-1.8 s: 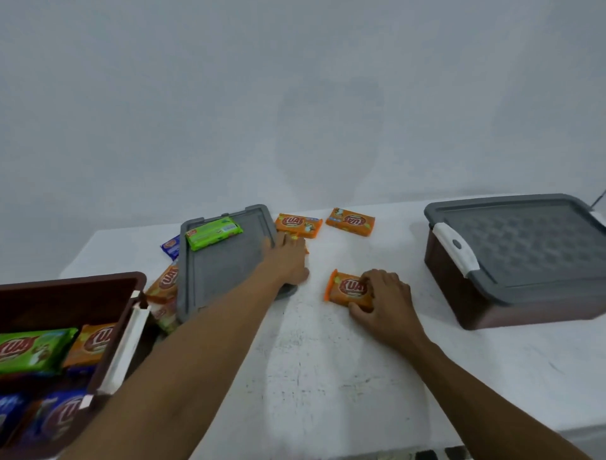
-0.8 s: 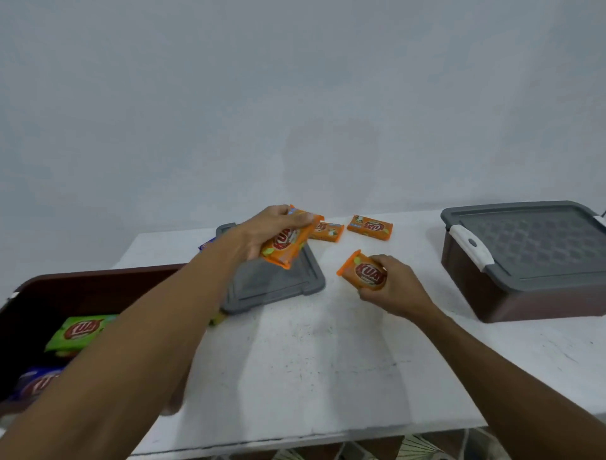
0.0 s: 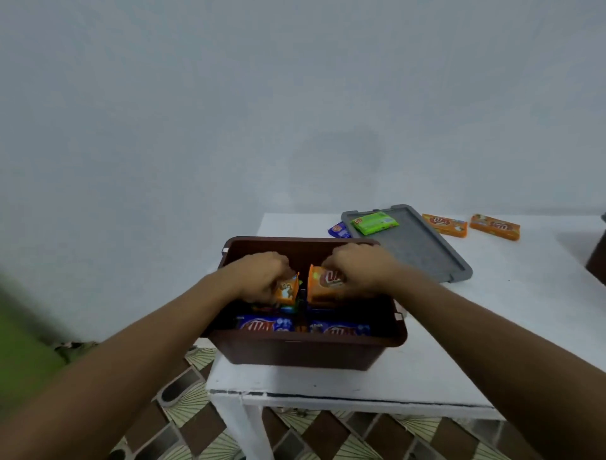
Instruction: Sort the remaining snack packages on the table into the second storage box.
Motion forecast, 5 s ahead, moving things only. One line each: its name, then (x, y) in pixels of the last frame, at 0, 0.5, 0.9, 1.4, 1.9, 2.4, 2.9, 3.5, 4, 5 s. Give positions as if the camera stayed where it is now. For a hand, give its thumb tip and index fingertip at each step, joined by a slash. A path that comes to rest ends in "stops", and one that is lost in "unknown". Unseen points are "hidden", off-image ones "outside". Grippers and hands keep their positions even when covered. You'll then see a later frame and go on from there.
orange snack pack: (284, 289) (284, 287) (288, 282) (270, 278) stops
orange snack pack: (445, 225) (445, 225) (445, 225) (445, 225) (448, 226) (458, 234) (453, 209) (335, 238) (263, 320) (266, 331)
orange snack pack: (495, 227) (495, 227) (495, 227) (495, 227) (495, 225) (507, 251) (492, 245) (402, 238) (332, 321) (340, 328)
left hand: (280, 303)/(289, 282) (279, 300)/(290, 264) (296, 286)/(290, 271) (400, 232)/(396, 231) (456, 238)/(453, 221) (472, 237)/(467, 218) (472, 214)/(460, 195) (355, 224)/(353, 219) (273, 309)/(279, 306) (299, 287)/(297, 285)
right hand: (330, 291)/(326, 268) (334, 292)/(333, 269) (336, 286)/(350, 281) (447, 250)/(439, 247) (504, 244)/(502, 222) (523, 253)/(507, 230) (500, 253)/(504, 234) (394, 240)/(398, 231) (340, 313)/(345, 306) (351, 258)/(348, 262)

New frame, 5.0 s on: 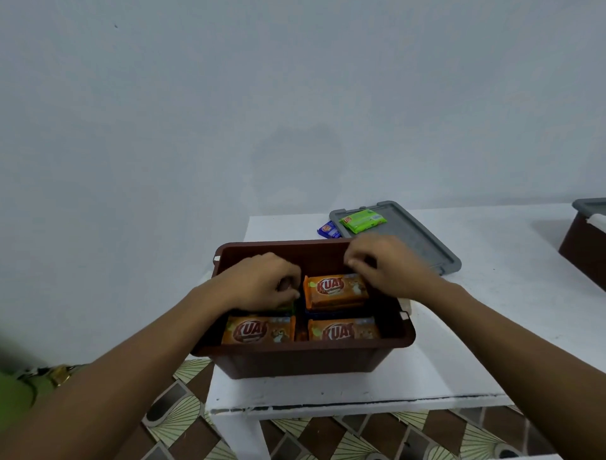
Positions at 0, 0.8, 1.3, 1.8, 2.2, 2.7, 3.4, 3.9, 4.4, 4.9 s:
green snack pack: (363, 221) (363, 221) (417, 224) (424, 234) (453, 246) (430, 239) (404, 243) (402, 218) (358, 235) (330, 285)
blue snack pack: (329, 230) (329, 230) (329, 230) (329, 230) (329, 230) (335, 226) (343, 221) (335, 198) (289, 224) (267, 285)
green snack pack: hidden (379, 245) (379, 245) (383, 243) (390, 242) (374, 223) (353, 239) stops
gray plastic lid: (398, 237) (453, 245) (491, 263) stops
left hand: (299, 293)/(296, 291) (357, 226)/(351, 225) (384, 261)/(363, 254) (391, 256)/(380, 232) (388, 257)/(386, 222) (371, 240)/(365, 214) (341, 238)/(328, 219) (335, 209)/(326, 194) (282, 215)/(293, 227) (268, 273)/(272, 260)
right hand: (350, 259)/(347, 263) (438, 258)/(454, 261) (424, 236)/(420, 222) (434, 239)/(417, 220) (459, 257)/(444, 235) (429, 246)/(420, 222) (404, 249)/(401, 225) (395, 211)/(393, 219) (351, 237)/(349, 229) (328, 277)/(319, 261)

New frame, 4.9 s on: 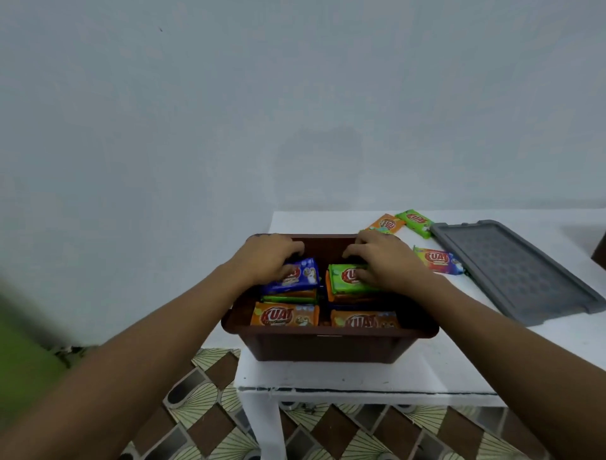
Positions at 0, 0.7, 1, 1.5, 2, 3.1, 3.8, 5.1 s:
blue snack pack: (294, 275) (306, 271) (297, 278) stops
green snack pack: (376, 236) (376, 236) (376, 236) (376, 236) (378, 227) (305, 258) (280, 316) (284, 321)
green snack pack: (416, 222) (416, 222) (416, 222) (416, 222) (417, 217) (381, 256) (358, 317) (368, 319)
orange snack pack: (381, 246) (381, 246) (381, 246) (381, 246) (381, 246) hidden hidden (369, 246)
left hand: (295, 263)/(299, 251) (316, 277)/(310, 257) (360, 230)/(355, 227) (386, 244)/(384, 225) (380, 240)/(375, 217) (327, 248)/(326, 247) (303, 303)/(299, 311) (382, 246)/(358, 237)
right hand: (352, 270)/(343, 254) (350, 255)/(360, 259) (433, 236)/(426, 238) (433, 268)/(425, 248) (417, 228)/(420, 208) (375, 264)/(367, 244) (366, 304)/(348, 303) (418, 230)/(410, 228)

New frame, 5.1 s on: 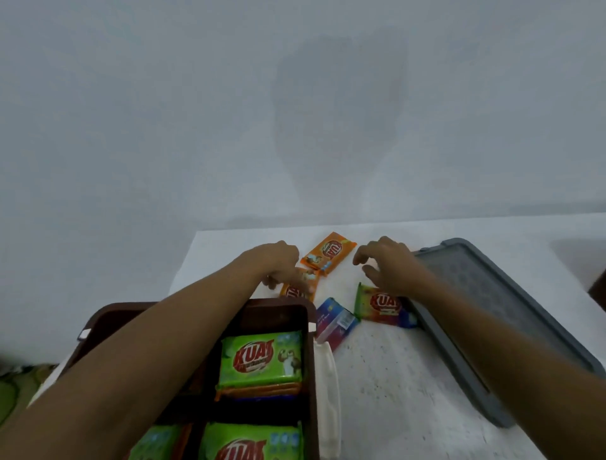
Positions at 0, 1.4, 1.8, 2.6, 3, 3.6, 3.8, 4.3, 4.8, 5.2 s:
orange snack pack: (299, 286) (208, 276) (143, 383) (141, 386) (129, 394) (227, 382) stops
orange snack pack: (329, 252) (303, 277) (250, 344) (251, 347) (248, 352) (258, 350) stops
rainbow snack pack: (334, 322) (334, 322) (334, 322) (334, 322) (334, 322) (334, 322) (334, 322) (328, 312) (314, 268) (315, 224)
rainbow snack pack: (385, 305) (385, 305) (385, 305) (385, 305) (385, 305) (385, 305) (381, 305) (381, 301) (379, 300) (377, 290)
left hand: (314, 290)/(286, 274) (231, 299)/(231, 241) (168, 395)/(188, 322) (165, 388)/(193, 339) (172, 392)/(182, 347) (306, 271)/(301, 261) (332, 279)/(332, 255) (328, 299)/(325, 261) (328, 274)/(318, 254) (324, 206)/(328, 214)
right hand: (362, 265)/(353, 260) (293, 280)/(302, 244) (242, 328)/(264, 326) (239, 386)/(239, 343) (227, 373)/(236, 350) (379, 308)/(377, 301) (381, 317)/(377, 293) (379, 315)/(378, 288) (376, 318)/(377, 285) (364, 302)/(374, 266)

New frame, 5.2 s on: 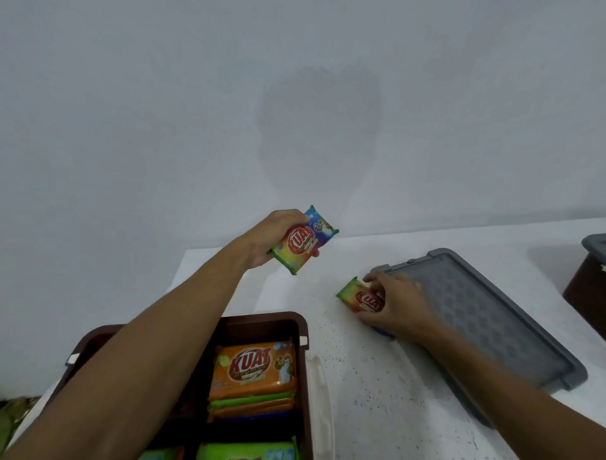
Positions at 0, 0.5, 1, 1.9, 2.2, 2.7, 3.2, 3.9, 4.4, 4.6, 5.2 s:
orange snack pack: (220, 399) (220, 399) (220, 399) (220, 399) (220, 399) (220, 399) (220, 399) (220, 399) (220, 399) (220, 399) (253, 390)
orange snack pack: (253, 369) (253, 369) (253, 369) (253, 369) (253, 369) (253, 369) (253, 369) (253, 369) (253, 369) (253, 369) (343, 340)
rainbow snack pack: (303, 240) (235, 270) outside outside outside outside outside outside outside outside outside
rainbow snack pack: (365, 302) (337, 298) (228, 454) outside (316, 443) (354, 453) (338, 452) (334, 454) (373, 448) (370, 454) (370, 454)
left hand: (312, 222)/(315, 230) (257, 240)/(260, 242) (138, 437)/(162, 416) (158, 451)/(157, 448) (236, 429)/(230, 422) (274, 427)/(264, 417) (277, 415)/(265, 421) (277, 414)/(265, 417) (266, 404)/(257, 403) (269, 398)/(262, 394) (258, 381)/(251, 345)
right hand: (353, 314)/(362, 278) (317, 291)/(327, 268) outside/(201, 394) (238, 435)/(269, 420) (308, 416)/(322, 395) (330, 420)/(314, 393) (324, 429)/(300, 408) (316, 434)/(308, 430) (294, 444)/(292, 428) (317, 419)/(314, 413) (354, 374)/(358, 347)

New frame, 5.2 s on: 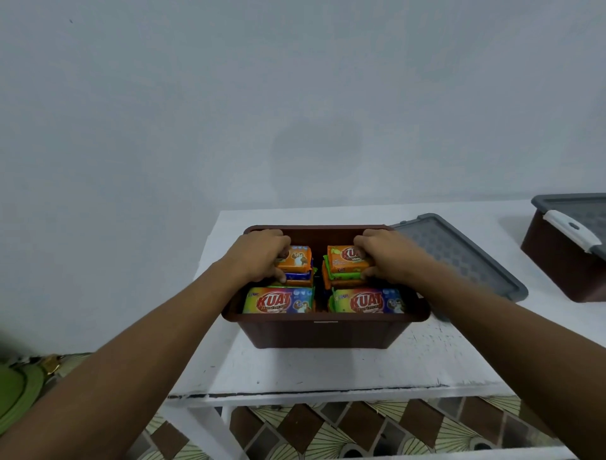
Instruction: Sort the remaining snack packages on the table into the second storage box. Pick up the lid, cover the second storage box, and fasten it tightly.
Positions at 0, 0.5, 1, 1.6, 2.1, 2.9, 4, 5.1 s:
orange snack pack: (294, 258) (315, 268) (315, 268) (315, 268) (315, 268) hidden hidden hidden
gray plastic lid: (454, 261) (454, 261) (500, 302) (506, 315) (449, 270) (319, 267) (407, 260) (405, 261)
brown storage box: (324, 288) (324, 288) (324, 288) (324, 288) (324, 288) (324, 288) (424, 310) (437, 305)
left hand: (289, 277)/(285, 252) (325, 251)/(315, 246) (497, 280)/(482, 271) (492, 300)/(451, 269) (412, 228)/(390, 217) (257, 253)/(239, 247) (344, 239)/(322, 239) (372, 261)/(347, 239)
right hand: (357, 274)/(361, 255) (441, 278)/(442, 280) (529, 339)/(542, 328) (602, 347)/outside (554, 307)/(536, 297) (403, 262)/(401, 239) (493, 263)/(483, 266) (492, 265)/(481, 250)

